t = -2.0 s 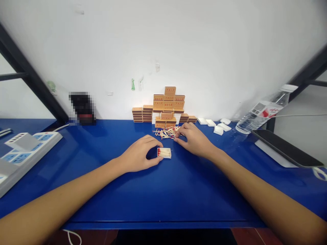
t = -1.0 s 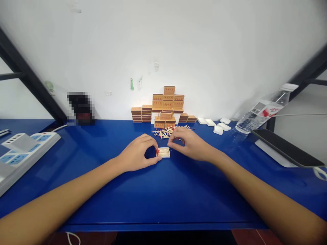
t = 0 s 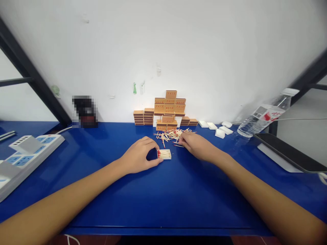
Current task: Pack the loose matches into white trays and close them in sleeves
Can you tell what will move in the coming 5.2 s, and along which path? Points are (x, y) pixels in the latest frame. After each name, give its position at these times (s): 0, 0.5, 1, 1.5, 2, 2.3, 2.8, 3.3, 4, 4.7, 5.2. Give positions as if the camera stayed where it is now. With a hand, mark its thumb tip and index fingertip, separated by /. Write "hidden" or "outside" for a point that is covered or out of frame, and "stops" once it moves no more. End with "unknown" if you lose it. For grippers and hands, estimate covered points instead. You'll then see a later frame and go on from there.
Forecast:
white matchbox tray: (164, 154) (164, 155) (163, 155) (164, 150) (160, 147) (159, 146) (161, 140) (160, 139) hidden hidden hidden
orange matchbox sleeve: (193, 120) (193, 120) (193, 120) (193, 120) (192, 120) (196, 118) (172, 135) (171, 135) (161, 148) (168, 143) (154, 114)
red-tipped match: (178, 144) (168, 145) (164, 155) hidden hidden hidden hidden hidden hidden hidden hidden
left hand: (162, 160)/(160, 153) (163, 160)/(160, 154) (162, 161)/(160, 154) (162, 155)/(160, 149) (159, 154)/(156, 147) (159, 152)/(155, 147) (158, 146)/(155, 140) (157, 146)/(156, 139) (164, 163)/(162, 142) (161, 150)/(160, 135) (157, 149)/(157, 149)
right hand: (180, 141)/(182, 145) (173, 147)/(166, 143) (169, 155)/(167, 158) (200, 123)/(199, 125) (195, 119)/(198, 123) (200, 117)/(202, 123) (172, 134)/(178, 138) (173, 135)/(177, 141) (162, 150)/(154, 141) (177, 140)/(173, 134) (157, 114)/(157, 111)

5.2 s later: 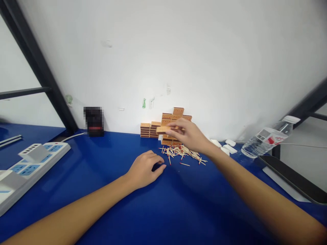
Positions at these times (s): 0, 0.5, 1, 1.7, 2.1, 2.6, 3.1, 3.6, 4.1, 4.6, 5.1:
orange matchbox sleeve: (163, 129) (150, 122) (156, 123) stops
orange matchbox sleeve: (192, 134) (192, 134) (192, 134) (192, 133) (176, 160) (168, 169) (149, 163) hidden hidden hidden hidden
white matchbox tray: (225, 151) (225, 151) (225, 151) (225, 151) (225, 151) (224, 153) (182, 164) (170, 177) (170, 175) (170, 170) (170, 171)
red-tipped matches: hidden hidden hidden hidden hidden hidden hidden hidden (185, 148) (186, 149) (182, 158)
left hand: (165, 166)/(164, 166) (164, 167)/(164, 167) (164, 166)/(163, 166) (162, 163)/(162, 164) (172, 175)/(170, 154) (169, 174)/(172, 165) (158, 168)/(160, 156) (169, 187)/(168, 174) (168, 182)/(166, 174) (168, 176)/(167, 169) (169, 177)/(166, 170)
right hand: (167, 130)/(166, 127) (146, 123)/(148, 123) (190, 129)/(195, 137) (191, 133)/(197, 139) (182, 157)/(188, 165) (218, 149)/(226, 153) (190, 168)/(192, 171) (184, 149)/(187, 150) (186, 149)/(189, 152) (188, 150)/(190, 151) (183, 156)/(186, 159)

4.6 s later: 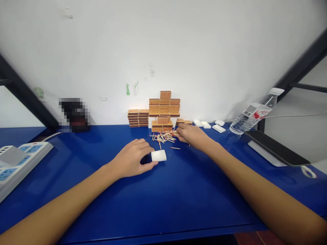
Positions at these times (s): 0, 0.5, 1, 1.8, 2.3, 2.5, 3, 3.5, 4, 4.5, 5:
white matchbox tray: (159, 156) (159, 156) (158, 159) (159, 159) (159, 158) (160, 157) (158, 159) (154, 160) (161, 165) stops
red-tipped matches: (175, 134) (170, 143) (159, 158) (159, 158) (159, 159) hidden hidden hidden hidden hidden hidden
red-tipped match: (176, 148) (176, 148) (176, 148) (176, 148) (176, 148) (176, 148) (168, 153) (156, 161) hidden hidden hidden
left hand: (157, 162)/(156, 155) (158, 163)/(156, 156) (159, 164)/(155, 158) (157, 161)/(156, 154) (155, 154)/(154, 156) (158, 158)/(158, 158) (159, 167)/(156, 160) (158, 166)/(153, 157) (159, 160)/(154, 156) (155, 163)/(150, 160) (159, 173)/(155, 165)
right hand: (178, 134)/(179, 136) (172, 141)/(175, 143) (160, 159)/(162, 158) (167, 160)/(165, 161) (165, 155)/(164, 158) (167, 145)/(168, 150) (171, 150)/(171, 152) (160, 158)/(161, 160) (165, 146)/(164, 147) (160, 152)/(159, 154) (154, 148)/(160, 149)

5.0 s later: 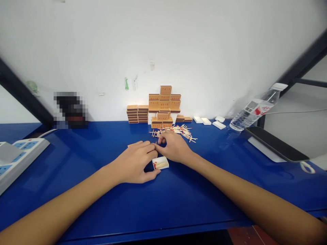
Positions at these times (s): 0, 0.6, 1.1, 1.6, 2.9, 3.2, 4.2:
white matchbox tray: (161, 163) (156, 156) (160, 157) (160, 157) (162, 155) (161, 155) (158, 155)
red-tipped match: (156, 145) (157, 157) hidden hidden hidden hidden hidden
red-tipped match: hidden hidden (173, 147) (160, 155) hidden hidden hidden
red-tipped match: hidden hidden hidden hidden (177, 135) (177, 138) (159, 155)
left hand: (160, 170)/(155, 161) (158, 162)/(152, 157) (158, 162)/(156, 156) (158, 162)/(155, 156) (160, 161)/(159, 154) (159, 159)/(158, 153) (158, 160)/(156, 153)
right hand: (154, 144)/(160, 145) (163, 154)/(163, 156) (177, 146)/(179, 149) (165, 151)/(166, 154) (176, 131)/(181, 136) (180, 139)/(184, 143) (163, 154)/(164, 156)

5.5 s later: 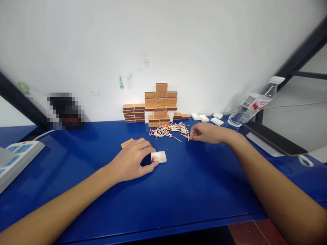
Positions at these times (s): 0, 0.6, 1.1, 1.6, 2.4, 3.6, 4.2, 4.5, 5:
red-tipped matches: (186, 137) (180, 136) (162, 152) (161, 154) (158, 154) (158, 155) (159, 156) (160, 157) hidden
red-tipped match: hidden hidden hidden (158, 151) (150, 140) (152, 141) (152, 142) (152, 142) (158, 150)
left hand: (156, 161)/(157, 156) (156, 160)/(156, 154) (161, 160)/(159, 149) (162, 157)/(156, 156) (147, 141)/(146, 143) (148, 143)/(147, 145) (147, 144)/(147, 146) (148, 144)/(148, 146) (154, 150)/(154, 151)
right hand: (190, 140)/(193, 140) (186, 136)/(187, 139) (166, 153)/(169, 154) (161, 152)/(165, 152) (164, 153)/(166, 153) (158, 154)/(161, 155) (159, 153)/(161, 156) (164, 154)/(164, 156) (168, 142)/(170, 146)

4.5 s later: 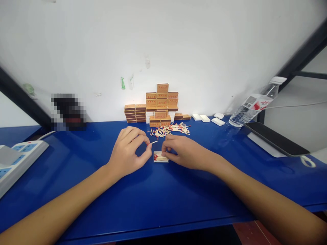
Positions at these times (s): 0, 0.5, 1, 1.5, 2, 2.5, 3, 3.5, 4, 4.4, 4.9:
red-tipped match: (153, 142) (159, 150) hidden hidden hidden hidden hidden hidden hidden hidden hidden
red-tipped match: hidden hidden (176, 137) (166, 144) (160, 159) hidden hidden hidden hidden hidden hidden
red-tipped matches: hidden hidden hidden hidden hidden hidden (170, 137) (167, 142) (162, 158) (162, 157) (162, 154)
left hand: (149, 144)/(149, 145) (155, 150)/(155, 151) (160, 166)/(158, 152) (159, 165)/(156, 154) (160, 164)/(156, 158) (159, 164)/(156, 157) (157, 152)/(156, 154) (162, 171)/(157, 154) (160, 166)/(156, 159) stops
right hand: (165, 153)/(165, 156) (169, 142)/(171, 146) (177, 137)/(180, 136) (167, 144)/(170, 147) (158, 157)/(160, 159) (170, 137)/(172, 141) (171, 136)/(174, 139) (170, 140)/(175, 144) (167, 157)/(168, 159) (167, 157)/(168, 160) (167, 153)/(168, 156)

